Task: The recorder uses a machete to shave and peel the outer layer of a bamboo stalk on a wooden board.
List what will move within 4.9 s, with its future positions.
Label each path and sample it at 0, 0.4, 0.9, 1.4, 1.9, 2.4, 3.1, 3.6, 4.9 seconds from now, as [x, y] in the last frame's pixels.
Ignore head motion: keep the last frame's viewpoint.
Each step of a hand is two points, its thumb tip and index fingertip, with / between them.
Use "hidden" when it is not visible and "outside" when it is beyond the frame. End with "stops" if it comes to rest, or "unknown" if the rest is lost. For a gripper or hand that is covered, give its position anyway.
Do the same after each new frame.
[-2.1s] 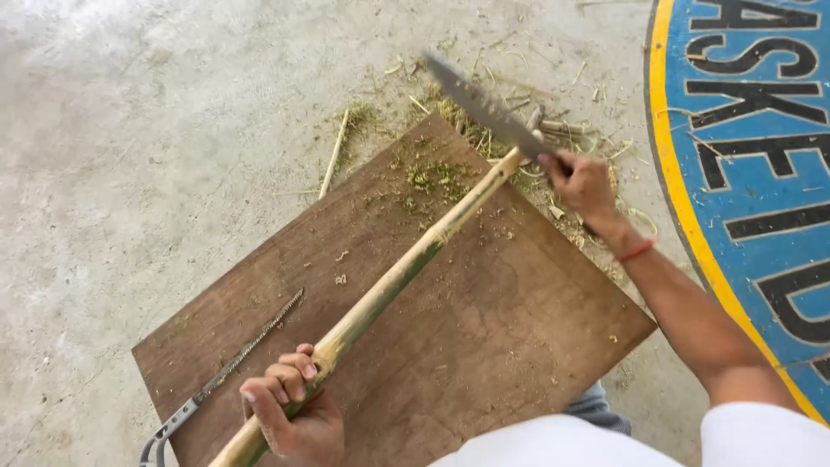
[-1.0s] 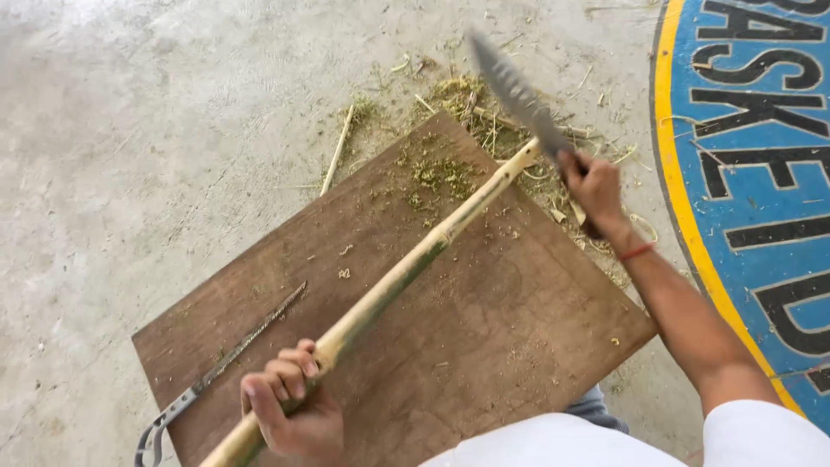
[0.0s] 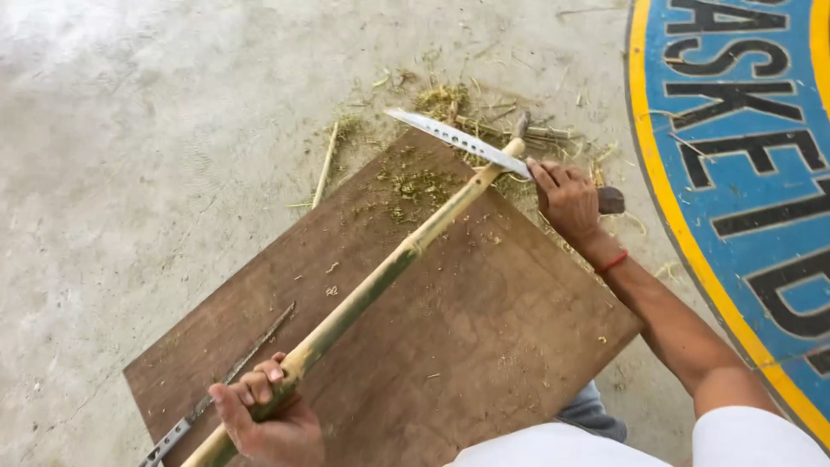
machete with perforated blade: [503, 160] [507, 144] [514, 132] [498, 152] [520, 135] [516, 129] [507, 134] [538, 134] [518, 132]
left hand: [208, 392]/[246, 405] [211, 391]/[252, 405] [207, 384]/[246, 390] [226, 388]/[264, 395] [220, 390]/[263, 395] [206, 391]/[246, 395] [203, 388]/[239, 397] [199, 395]/[235, 402] [205, 412]/[246, 412]
right hand: [539, 172]/[534, 156] [540, 166]/[539, 149] [541, 160]/[545, 144] [533, 169]/[533, 156] [548, 164]/[551, 152] [538, 157]/[541, 142] [537, 162]/[540, 147] [553, 156]/[557, 144] [543, 159]/[545, 146]

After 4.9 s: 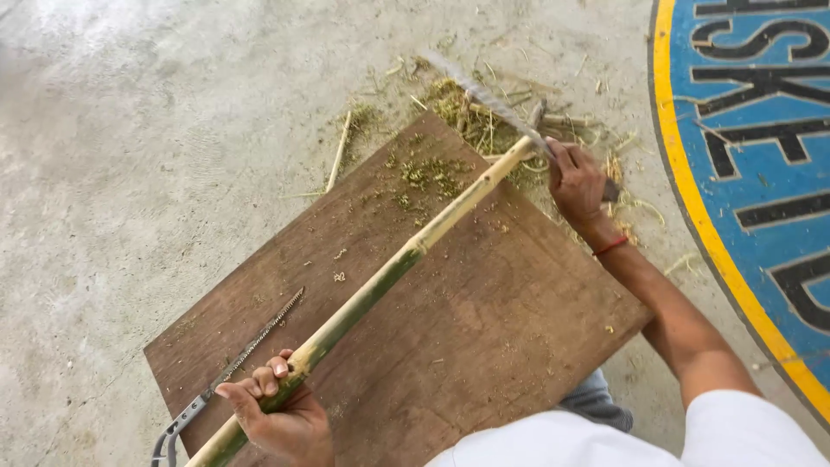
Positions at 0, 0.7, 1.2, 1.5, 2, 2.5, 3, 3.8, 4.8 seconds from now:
machete with perforated blade: [523, 127] [515, 132] [507, 141] [508, 138] [538, 137] [508, 139] [503, 154] [519, 138] [504, 160]
long partly peeled bamboo stalk: [361, 301] [371, 300] [371, 297] [371, 305] [371, 306] [371, 309] [382, 313] [386, 312] [404, 316]
left hand: [214, 397]/[253, 398] [218, 413]/[264, 419] [217, 419]/[263, 425] [219, 419]/[264, 425] [217, 423]/[264, 430] [223, 427]/[266, 430] [236, 441]/[276, 445] [251, 434]/[280, 444] [314, 442]/[324, 463]
right hand: [549, 153]/[550, 140] [547, 158]/[547, 148] [541, 162]/[540, 147] [542, 159]/[546, 146] [557, 151]/[560, 149] [542, 158]/[545, 148] [539, 165]/[535, 150] [542, 162]/[543, 154] [541, 171]/[536, 157]

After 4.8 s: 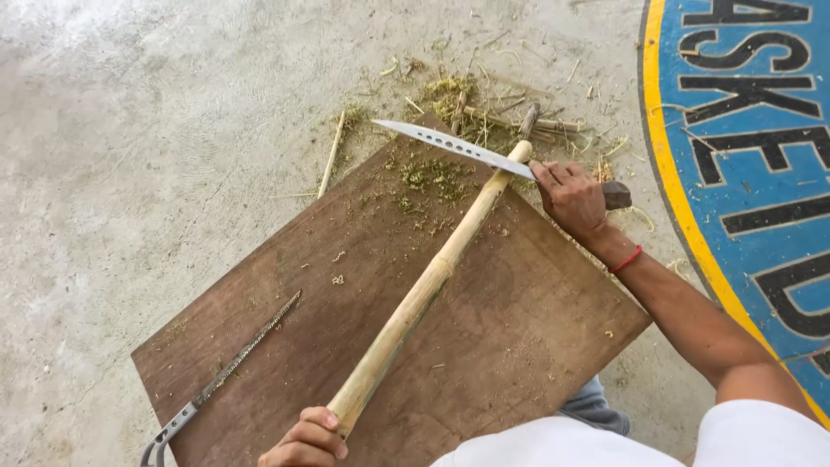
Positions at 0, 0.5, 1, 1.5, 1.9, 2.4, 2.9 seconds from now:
machete with perforated blade: [503, 162] [517, 137] [518, 154] [518, 150] [512, 152] [529, 144] [529, 143]
long partly peeled bamboo stalk: [402, 319] [403, 318] [416, 321] [413, 319] [418, 323] [415, 328] [432, 318]
left hand: [310, 449]/outside [316, 456]/outside [336, 458]/outside outside outside [345, 465]/outside outside
right hand: [540, 175]/[535, 160] [546, 159]/[549, 156] [548, 164]/[548, 154] [539, 160]/[543, 157] [545, 167]/[543, 155] [548, 157]/[554, 162] [545, 149]/[550, 148]

